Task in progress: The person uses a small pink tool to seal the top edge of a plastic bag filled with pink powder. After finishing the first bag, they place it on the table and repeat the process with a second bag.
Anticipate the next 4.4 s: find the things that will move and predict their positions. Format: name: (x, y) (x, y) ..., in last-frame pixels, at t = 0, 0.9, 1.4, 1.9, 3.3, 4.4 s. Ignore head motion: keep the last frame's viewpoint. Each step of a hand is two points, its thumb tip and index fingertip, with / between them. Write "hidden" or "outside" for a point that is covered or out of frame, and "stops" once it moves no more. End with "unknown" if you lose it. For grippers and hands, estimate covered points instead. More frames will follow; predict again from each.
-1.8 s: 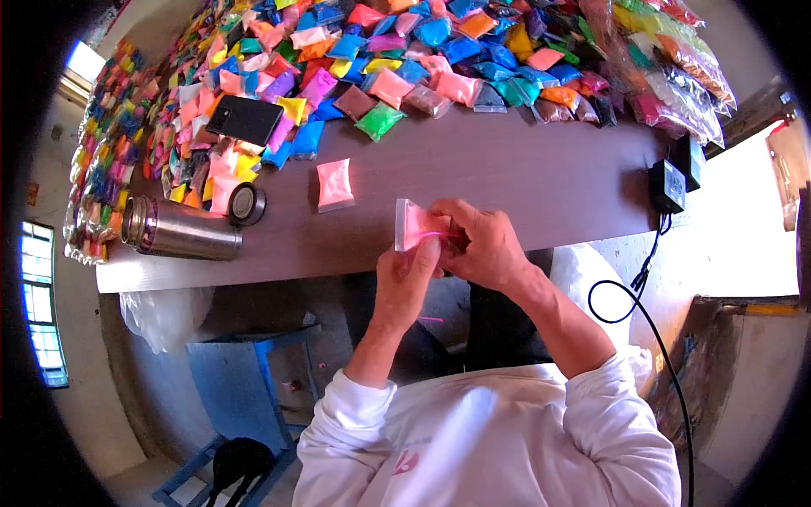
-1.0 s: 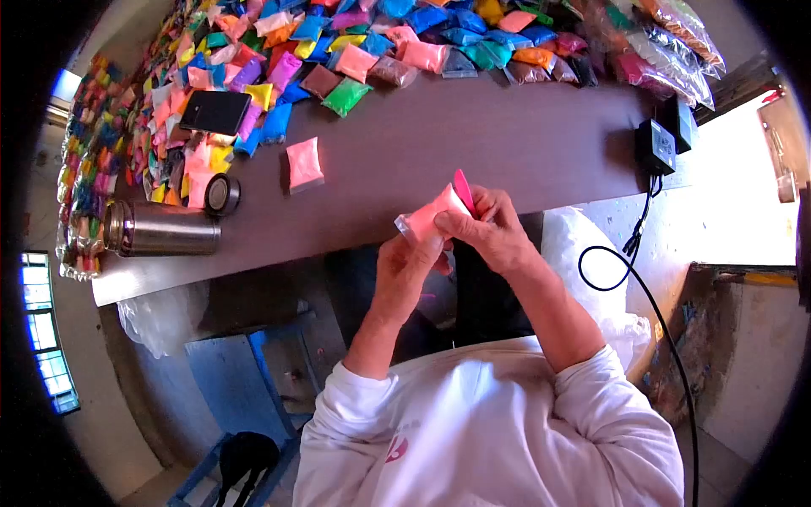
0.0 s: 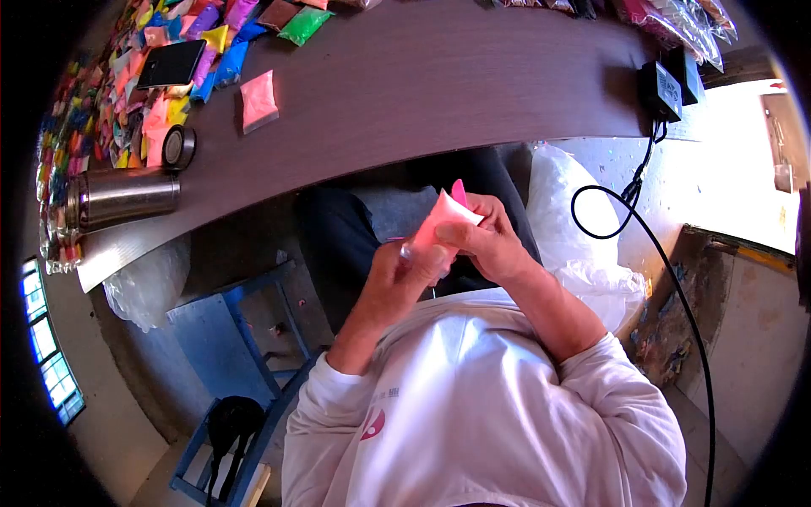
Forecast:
small pink tool: (459, 194) (462, 197) (513, 201) (561, 214) (505, 230) (506, 254)
bag of pink powder: (440, 224) (441, 223) (448, 225) (525, 217) (477, 237) (475, 260)
left hand: (437, 252)/(444, 262) (436, 248)/(439, 260) (441, 232)/(444, 267) (497, 204)/(497, 252) (463, 264)/(471, 272) (470, 278)/(474, 293)
right hand: (443, 227)/(434, 229) (451, 222)/(440, 226) (509, 211)/(480, 214) (545, 242)/(534, 223) (481, 234)/(475, 232) (481, 256)/(474, 266)

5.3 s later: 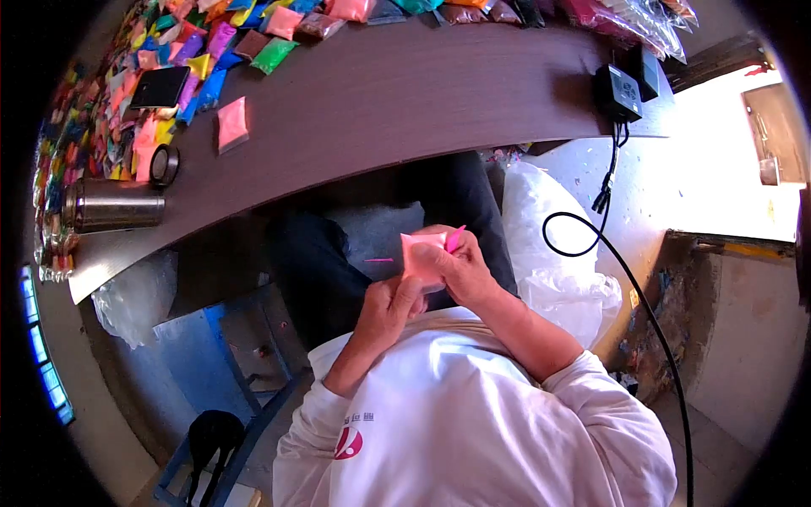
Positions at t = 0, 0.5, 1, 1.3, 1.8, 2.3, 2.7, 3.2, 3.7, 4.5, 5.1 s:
small pink tool: (455, 238) (445, 248) (445, 237) (447, 224) (449, 237) (441, 241) (425, 226) (427, 220) (427, 213) (435, 219) (427, 221)
bag of pink powder: (422, 257) (417, 252) (416, 248) (418, 253) (419, 253) (414, 244) (399, 236) stops
left hand: (413, 274)/(421, 300) (405, 268)/(417, 296) (406, 266)/(408, 303) (395, 263)/(400, 304) (383, 261)/(403, 296) (399, 258)/(414, 282) (383, 249)/(400, 281) (388, 251)/(400, 276) (389, 251)/(399, 279) (389, 250)/(394, 286) (396, 251)/(399, 285)
right hand: (421, 246)/(413, 248) (406, 253)/(402, 265) (409, 245)/(408, 242) (435, 228)/(401, 238) (412, 251)/(418, 237) (403, 247)/(396, 254) (399, 223)/(390, 237) (401, 225)/(392, 236) (407, 218)/(399, 227) (403, 226)/(398, 235) (397, 235)/(393, 246)

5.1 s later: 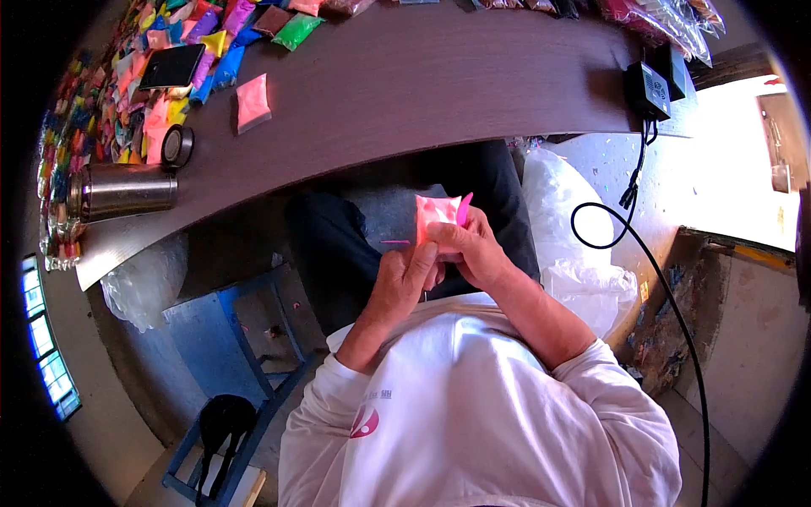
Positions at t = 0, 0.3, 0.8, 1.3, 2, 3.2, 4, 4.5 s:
small pink tool: (464, 209) (474, 210) (474, 206) (471, 204) (472, 216) (398, 136) (404, 104) (393, 106)
bag of pink powder: (437, 224) (444, 229) (444, 230) (439, 231) (429, 228) (395, 133) (393, 134) (386, 137)
left hand: (431, 239)/(431, 274) (436, 243)/(435, 275) (434, 246)/(438, 272) (431, 245)/(433, 277) (414, 242)/(420, 274) (390, 140)/(409, 176) stops
right hand: (434, 223)/(428, 234) (442, 217)/(435, 228) (446, 208)/(434, 227) (449, 213)/(430, 212) (440, 221)/(429, 231) (412, 131)/(427, 130) (423, 102)/(436, 103) (397, 104)/(413, 111)

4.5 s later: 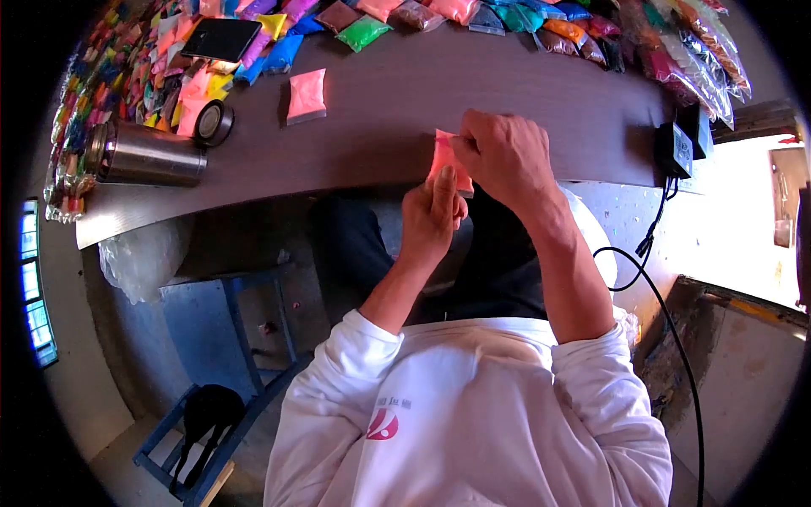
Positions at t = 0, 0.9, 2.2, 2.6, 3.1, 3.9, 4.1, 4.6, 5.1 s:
small pink tool: (455, 131) (435, 130) (437, 122) (436, 153) (432, 139) (456, 121) (433, 153) (418, 145) (350, 79)
bag of pink powder: (447, 161) (444, 161) (428, 160) (425, 151) (424, 153) (427, 160) (426, 155) (420, 150) (351, 96)
left hand: (450, 167)/(465, 197) (446, 162)/(460, 194) (402, 161)/(436, 200) (424, 167)/(442, 208) (433, 161)/(445, 207) (427, 173)/(444, 220) (430, 164)/(448, 209) (426, 166)/(447, 210) (403, 200)/(399, 240)
right hand: (462, 131)/(476, 141) (452, 121)/(465, 127) (437, 132)/(447, 128) (449, 150)/(466, 152) (447, 136)/(463, 140) (469, 122)/(486, 125) (451, 148)/(468, 150) (434, 146)/(446, 144) (358, 82)/(360, 71)

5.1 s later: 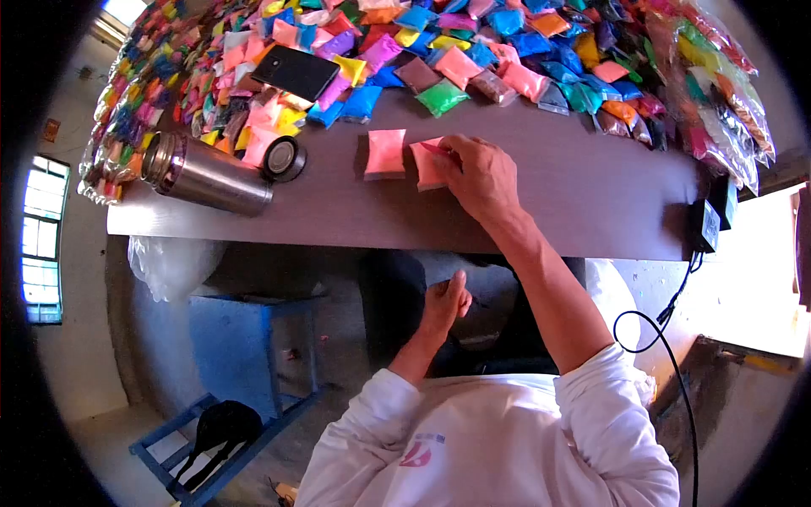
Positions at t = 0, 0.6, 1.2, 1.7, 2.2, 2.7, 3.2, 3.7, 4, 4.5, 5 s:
small pink tool: (433, 148) (371, 129) (352, 134) (465, 54) (506, 94) (532, 288) (550, 297) (550, 302) (532, 301) stops
bag of pink powder: (431, 164) (369, 144) (353, 148) (361, 146) stops
bag of pink powder: (385, 153) (342, 142) (328, 146) stops
bag of pink powder: (457, 66) (457, 66) (457, 66) (457, 66) (477, 113) (504, 312) (520, 319) (524, 326) (508, 328) stops
left hand: (465, 265)/(456, 300) (442, 268)/(441, 292) (448, 266)/(448, 292) (451, 269)/(448, 293) (443, 275)/(442, 297) (501, 324)/(509, 328) (510, 338)/(505, 349) (516, 341)/(510, 354) (501, 339)/(497, 348) stops
right hand: (442, 153)/(443, 141) (375, 131)/(390, 128) (359, 137)/(369, 131) (458, 59)/(475, 55) (487, 117)/(499, 103) (521, 316)/(514, 310) (538, 314)/(522, 320) (536, 319)/(522, 324) (539, 308)/(518, 309) (530, 306)/(520, 304) (522, 318)/(511, 314)

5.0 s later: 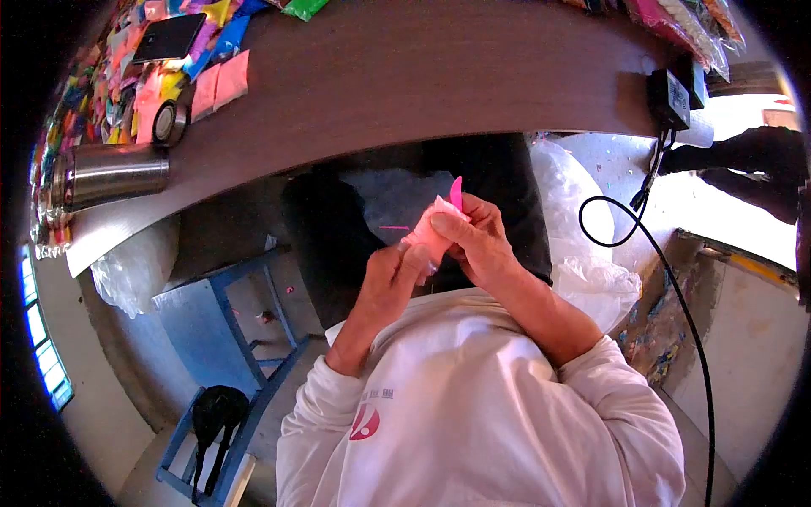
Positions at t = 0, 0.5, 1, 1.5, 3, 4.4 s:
small pink tool: (456, 193) (464, 196) (457, 187) (462, 181) (483, 189) (480, 183)
bag of pink powder: (432, 231) (428, 218) (435, 210) (443, 210) (440, 206) (446, 212)
left hand: (423, 243)/(426, 264) (413, 235)/(422, 259) (420, 229)/(432, 249) (429, 231)/(440, 252) (427, 218)/(425, 239) (434, 240)/(443, 257)
right hand: (443, 217)/(431, 214) (447, 210)/(437, 216) (437, 215)/(428, 222) (441, 207)/(428, 222) (476, 195)/(457, 209) (459, 204)/(443, 213)

